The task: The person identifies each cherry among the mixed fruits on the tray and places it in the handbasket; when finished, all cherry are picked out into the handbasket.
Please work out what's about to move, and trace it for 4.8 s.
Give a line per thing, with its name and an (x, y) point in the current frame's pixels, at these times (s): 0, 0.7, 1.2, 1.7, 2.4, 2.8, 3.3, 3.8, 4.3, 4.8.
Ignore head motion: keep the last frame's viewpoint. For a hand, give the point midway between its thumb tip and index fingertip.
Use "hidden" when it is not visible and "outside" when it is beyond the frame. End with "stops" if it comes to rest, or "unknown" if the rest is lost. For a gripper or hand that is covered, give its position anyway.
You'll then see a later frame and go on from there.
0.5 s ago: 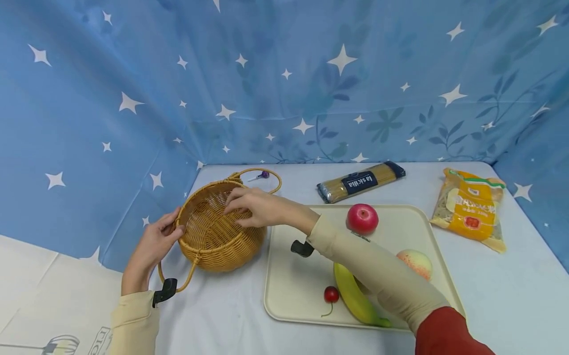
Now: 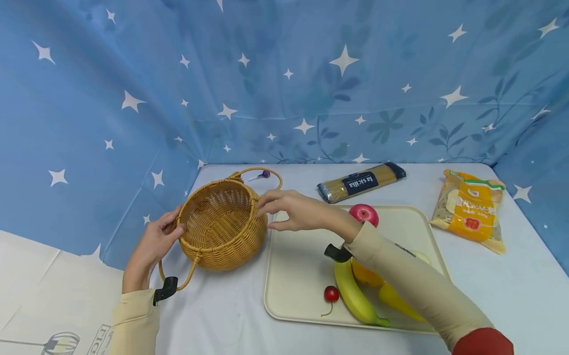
red cherry with stem: (331, 294) (331, 294) (331, 294) (327, 296) (318, 278) (306, 239) (271, 220) (237, 211) (227, 214) (233, 215)
right hand: (266, 223) (325, 260) (328, 293) (330, 301) (321, 285) (308, 246) (271, 227) (236, 214) (226, 212) (228, 214)

